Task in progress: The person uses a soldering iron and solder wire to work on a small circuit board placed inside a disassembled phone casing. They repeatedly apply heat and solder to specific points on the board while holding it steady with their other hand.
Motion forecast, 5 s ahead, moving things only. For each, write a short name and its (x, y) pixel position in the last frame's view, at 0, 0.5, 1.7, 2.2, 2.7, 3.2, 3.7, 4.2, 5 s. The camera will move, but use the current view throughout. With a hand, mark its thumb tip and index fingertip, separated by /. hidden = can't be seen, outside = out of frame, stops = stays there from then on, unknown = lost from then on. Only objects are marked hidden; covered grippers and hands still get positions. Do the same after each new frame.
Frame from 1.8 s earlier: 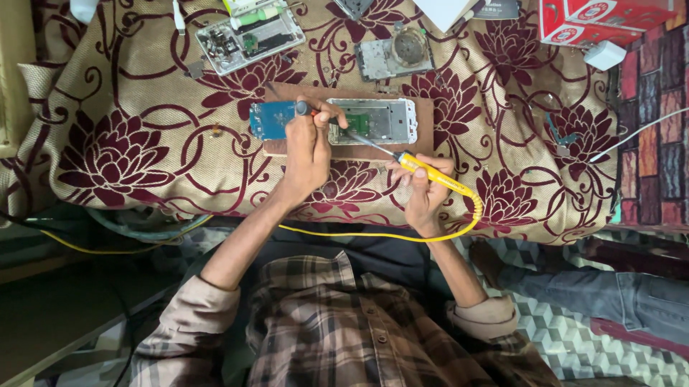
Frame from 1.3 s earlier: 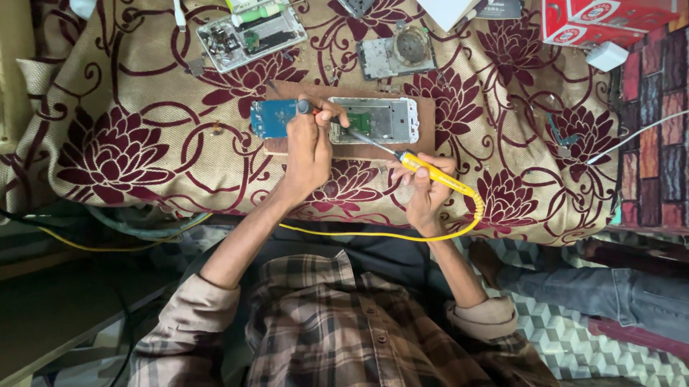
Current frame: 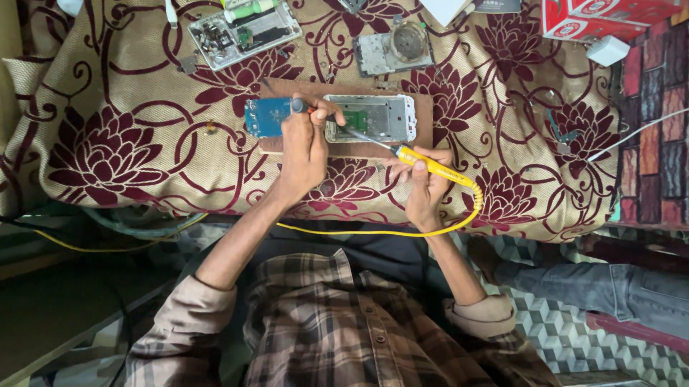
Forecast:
yellow soldering iron: (410, 157) (425, 165) (387, 148) (369, 142) (351, 69) (342, 56) (339, 64) (366, 83) (365, 81)
small screwdriver with grey and orange handle: (306, 108) (245, 115) (231, 137) (225, 133) (223, 132) (219, 129) (221, 126) (221, 125) (226, 128)
blue phone circuit board: (279, 117) (288, 129) (280, 134) (274, 134) (272, 132) (266, 128) (269, 125) (270, 122) (277, 125)
left hand: (315, 107)/(324, 116) (252, 113)/(269, 108) (239, 133)/(255, 128) (233, 132)/(248, 128) (232, 131)/(247, 127) (228, 127)/(243, 127) (229, 124)/(246, 126) (231, 123)/(246, 125) (237, 127)/(252, 127)
right hand: (420, 162)/(418, 154) (445, 171)/(431, 158) (405, 149)/(392, 139) (379, 138)/(370, 135) (336, 54)/(362, 75) (329, 40)/(342, 48) (328, 48)/(342, 51) (364, 54)/(367, 80) (346, 70)/(362, 85)

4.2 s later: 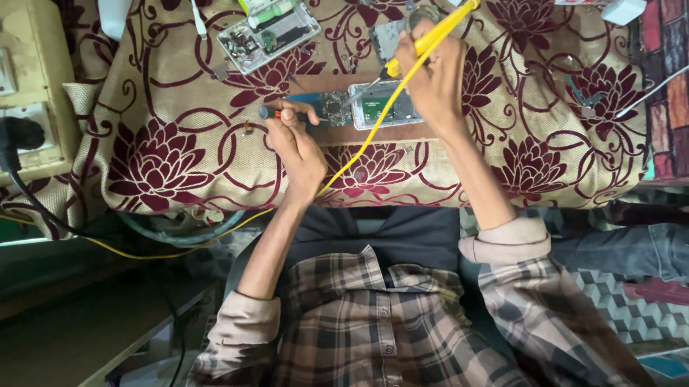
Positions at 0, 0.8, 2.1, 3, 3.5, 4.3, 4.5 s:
yellow soldering iron: (405, 60) (406, 56) (405, 37) (439, 127) (442, 143) (448, 154) (474, 154)
small screwdriver with grey and orange handle: (276, 114) (282, 116) (285, 115) (290, 117) (285, 113) (281, 121) (307, 94)
blue phone circuit board: (315, 109) (325, 111) (332, 110) (338, 111) (328, 108) (326, 111) (337, 107)
left hand: (286, 110)/(296, 113) (293, 113)/(302, 114) (296, 112)/(306, 113) (302, 114)/(311, 115) (298, 110)/(304, 113) (290, 115)/(301, 112) (319, 96)/(326, 94)
right hand: (401, 32)/(406, 57) (389, 48)/(403, 61) (392, 29)/(391, 46) (454, 114)/(431, 119) (463, 133)/(442, 133) (471, 153)/(451, 143) (498, 160)/(476, 143)

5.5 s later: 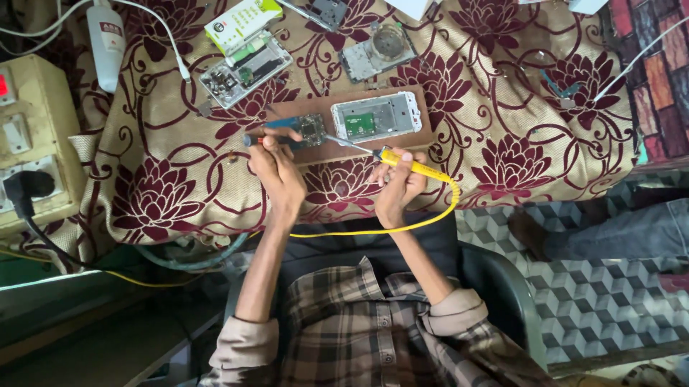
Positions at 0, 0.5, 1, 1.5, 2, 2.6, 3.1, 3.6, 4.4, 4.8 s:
yellow soldering iron: (394, 159) (387, 160) (385, 159) (379, 132) (374, 109) (361, 120) (381, 120) (385, 114) (429, 144) (440, 143)
small screwdriver with grey and orange handle: (258, 140) (248, 143) (248, 144) (255, 144) (250, 146) (249, 149) (236, 171) (239, 164) (243, 155) (293, 130)
blue phone circuit board: (293, 131) (283, 132) (283, 133) (292, 130) (281, 133) (281, 136) (287, 138) (287, 138) (288, 137) (279, 139)
left hand: (267, 137)/(277, 136) (255, 138)/(265, 139) (255, 140)/(264, 142) (269, 140)/(275, 141) (259, 143)/(267, 144) (261, 147)/(267, 151) (249, 163)/(274, 169) outside (252, 151)/(266, 146) (303, 127)/(313, 125)
right hand: (409, 153)/(396, 153) (401, 153)/(388, 152) (394, 152)/(384, 153) (362, 121)/(374, 137) (368, 93)/(376, 112) (348, 111)/(363, 123) (380, 103)/(378, 121) (376, 99)/(387, 125) (450, 132)/(429, 132) (456, 141)/(440, 134)

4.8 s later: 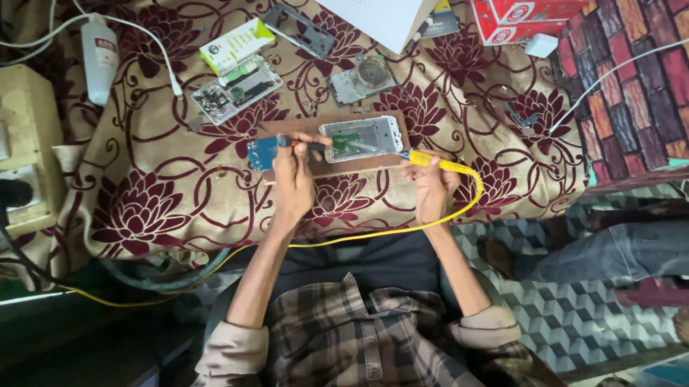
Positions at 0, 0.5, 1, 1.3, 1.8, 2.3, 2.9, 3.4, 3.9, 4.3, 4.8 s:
yellow soldering iron: (422, 159) (412, 152) (408, 153) (408, 152) (419, 152) (414, 149) (410, 150) (406, 152) (404, 157) stops
small screwdriver with grey and orange handle: (292, 143) (297, 141) (299, 136) (302, 133) (308, 133) (309, 131) (306, 126) (302, 127) stops
blue phone circuit board: (273, 153) (275, 150) (275, 147) (275, 146) (282, 146) (283, 144) (281, 141) (278, 142) stops
left hand: (301, 140)/(310, 139) (301, 138)/(311, 138) (302, 135)/(311, 133) (304, 134)/(315, 128) (320, 143)/(328, 133) (313, 130)/(323, 126) (311, 125)/(318, 123) (306, 127)/(315, 123) (304, 134)/(311, 123) stops
right hand: (437, 158)/(422, 152) (428, 146)/(415, 145) (420, 149)/(408, 148) (420, 148)/(409, 147) (430, 148)/(421, 147) (426, 147)/(416, 144) (422, 148)/(412, 147) (417, 149)/(408, 148) (414, 152)/(408, 152) (411, 158)/(407, 156) (414, 158)/(409, 156)

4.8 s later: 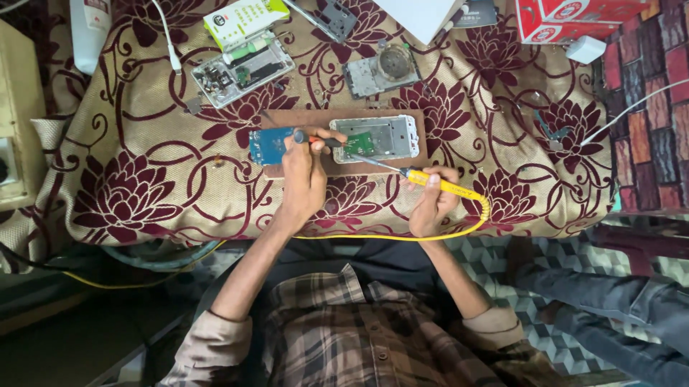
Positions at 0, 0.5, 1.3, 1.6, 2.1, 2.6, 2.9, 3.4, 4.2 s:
yellow soldering iron: (421, 178) (457, 155) (440, 68) (435, 78) (436, 68) (438, 69) (443, 70) (447, 129) (410, 173)
small screwdriver with grey and orange handle: (310, 139) (312, 139) (233, 150) (230, 148) (229, 146) (232, 146) (234, 148) (242, 157) (259, 154)
blue phone circuit board: (281, 145) (284, 144) (282, 146) (277, 149) (274, 149) (275, 150) (276, 150) (285, 155) (301, 154)
left hand: (313, 140)/(322, 134) (316, 140)/(328, 141) (243, 147)/(253, 141) (238, 148)/(249, 139) (239, 145)/(249, 138) (242, 145)/(254, 139) (243, 146)/(253, 140) (253, 158)/(262, 152) (270, 152)/(278, 148)
right hand: (434, 177)/(428, 172) (466, 163)/(452, 157) (441, 66)/(440, 70) (443, 69)/(444, 78) (442, 61)/(442, 72) (443, 62)/(440, 75) (445, 66)/(441, 77) (467, 133)/(447, 129) (427, 175)/(416, 165)

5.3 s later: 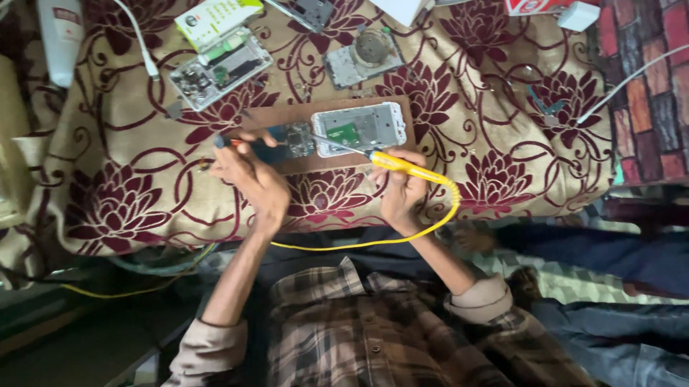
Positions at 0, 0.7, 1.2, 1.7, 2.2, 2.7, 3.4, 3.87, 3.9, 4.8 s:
blue phone circuit board: (280, 142) (283, 141) (281, 144) (276, 146) (278, 144) (277, 146) (273, 144) (267, 147) stops
left hand: (242, 144)/(253, 140) (242, 139)/(252, 138) (241, 145)/(251, 146) (240, 147)/(252, 150) (236, 146)/(247, 143) (242, 143)/(252, 139) (240, 144)/(249, 143) (237, 147)/(245, 145) stops
right hand: (400, 169)/(394, 154) (405, 164)/(399, 154) (403, 166)/(396, 155) (403, 163)/(394, 157) (408, 167)/(400, 159) (401, 167)/(393, 160) (397, 164)/(390, 158) (392, 164)/(385, 159) (392, 164)/(384, 159) (388, 150)/(386, 156)

